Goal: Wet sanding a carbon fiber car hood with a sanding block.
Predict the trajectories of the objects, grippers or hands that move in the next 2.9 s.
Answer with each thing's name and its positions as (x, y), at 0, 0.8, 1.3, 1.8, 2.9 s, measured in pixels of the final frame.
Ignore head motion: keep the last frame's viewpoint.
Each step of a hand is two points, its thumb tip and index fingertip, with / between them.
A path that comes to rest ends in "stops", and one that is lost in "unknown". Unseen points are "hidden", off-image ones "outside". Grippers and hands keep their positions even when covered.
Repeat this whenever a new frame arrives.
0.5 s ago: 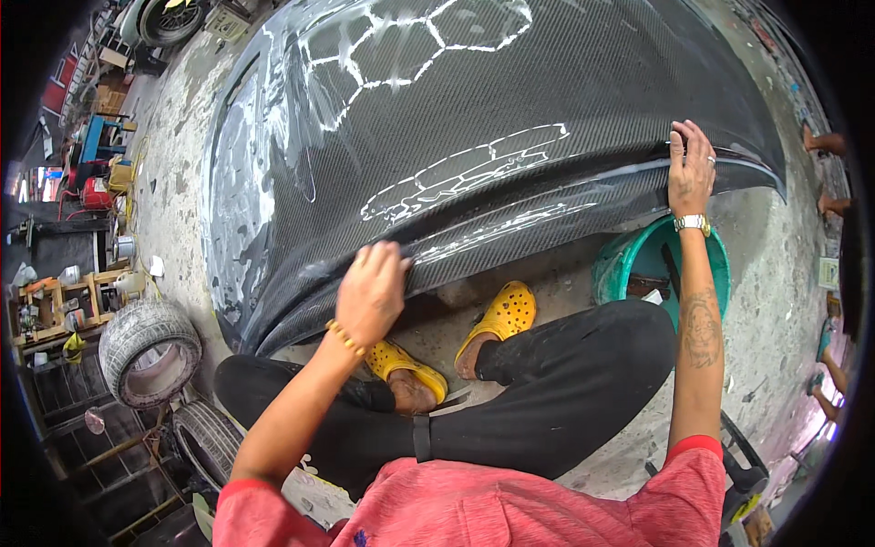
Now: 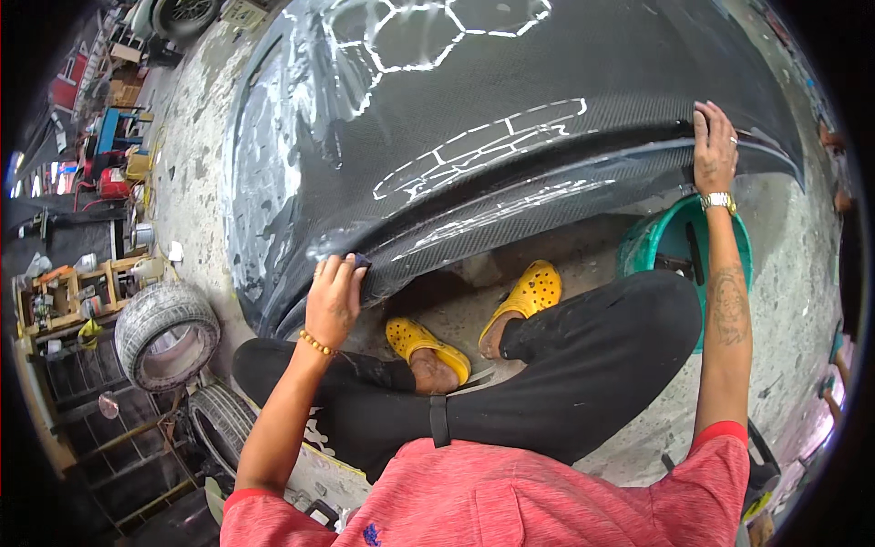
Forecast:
blue sanding block: (354, 263) (315, 284) hidden hidden (454, 153)
left hand: (364, 267)/(361, 252) (324, 287)/(303, 270) (363, 266)/(381, 240) (363, 256)/(386, 231) (486, 187)/(511, 171)
right hand: (698, 117)/(700, 104) (687, 95)/(707, 98) (686, 97)/(705, 95) (676, 104)/(697, 91) (682, 123)/(685, 99)

